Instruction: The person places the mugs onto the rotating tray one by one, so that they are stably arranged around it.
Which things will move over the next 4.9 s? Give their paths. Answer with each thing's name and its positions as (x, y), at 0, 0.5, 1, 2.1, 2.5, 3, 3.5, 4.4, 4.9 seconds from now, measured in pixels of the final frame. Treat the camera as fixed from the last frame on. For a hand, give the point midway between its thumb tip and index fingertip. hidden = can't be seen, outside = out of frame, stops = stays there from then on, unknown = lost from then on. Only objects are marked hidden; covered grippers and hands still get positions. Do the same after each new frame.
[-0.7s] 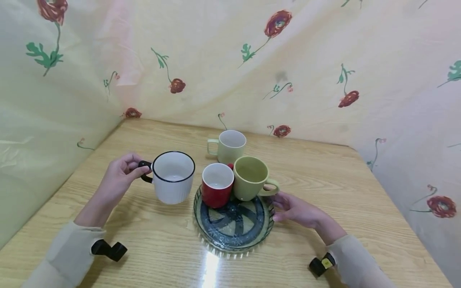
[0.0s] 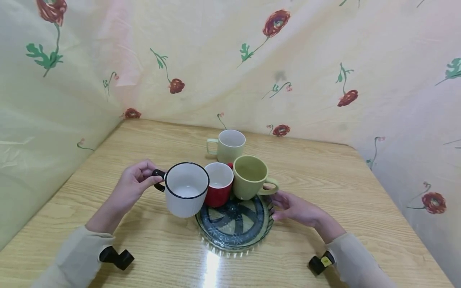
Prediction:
white mug with black rim and handle: (186, 189) (187, 188) (193, 184) (206, 178) (208, 174) (214, 171) (224, 169) (227, 170) (224, 178)
red mug with white interior: (219, 184) (219, 184) (225, 180) (236, 177) (239, 177) (246, 178) (254, 181) (257, 182) (258, 183)
large olive green mug: (249, 177) (249, 177) (255, 181) (263, 193) (264, 196) (264, 203) (259, 213) stops
left hand: (171, 176) (171, 175) (179, 171) (192, 166) (194, 164) (200, 163) (211, 161) (213, 164) (212, 171)

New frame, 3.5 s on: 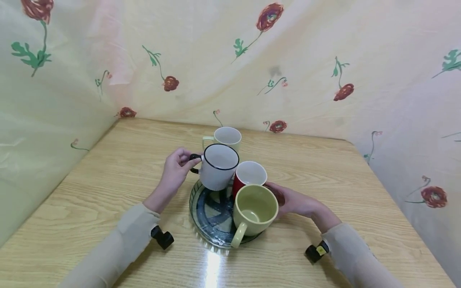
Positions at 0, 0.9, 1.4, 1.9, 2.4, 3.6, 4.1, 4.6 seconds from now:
white mug with black rim and handle: (219, 166) (222, 167) (220, 176) (220, 176) (221, 177) (222, 176) stops
red mug with white interior: (249, 178) (252, 179) (253, 179) (253, 179) (254, 180) (255, 181) (255, 181) (256, 185)
large olive green mug: (255, 210) (252, 212) (252, 212) (251, 212) (251, 213) (249, 213) (250, 213) (245, 215)
left hand: (206, 159) (208, 161) (207, 168) (207, 171) (207, 172) (209, 173) (209, 171) (213, 168)

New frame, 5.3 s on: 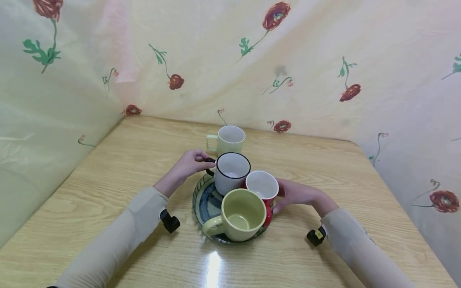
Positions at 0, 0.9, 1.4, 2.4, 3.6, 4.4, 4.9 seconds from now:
red mug with white interior: (261, 190) (263, 196) (262, 199) stops
large olive green mug: (243, 214) (234, 214) (231, 213) stops
left hand: (220, 163) (229, 159) (232, 158) (221, 141) (219, 139) (219, 140) (217, 130)

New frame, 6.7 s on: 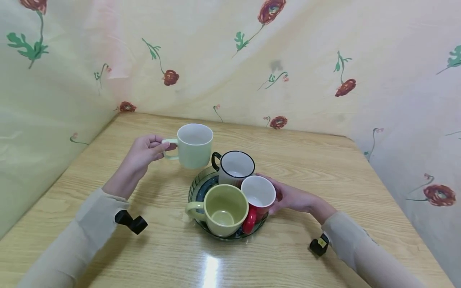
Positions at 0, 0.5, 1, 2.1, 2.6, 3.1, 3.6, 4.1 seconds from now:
pale mint green mug: (194, 146) (198, 154) (201, 154) (204, 164) (206, 170) (208, 173) stops
left hand: (177, 144) (181, 151) (185, 152) (185, 164) (185, 170) (188, 173) stops

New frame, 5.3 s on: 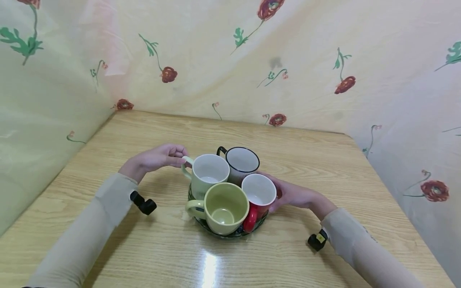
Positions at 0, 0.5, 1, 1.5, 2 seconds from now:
left hand: (195, 163) (198, 160) (200, 159) (204, 159) (213, 152)

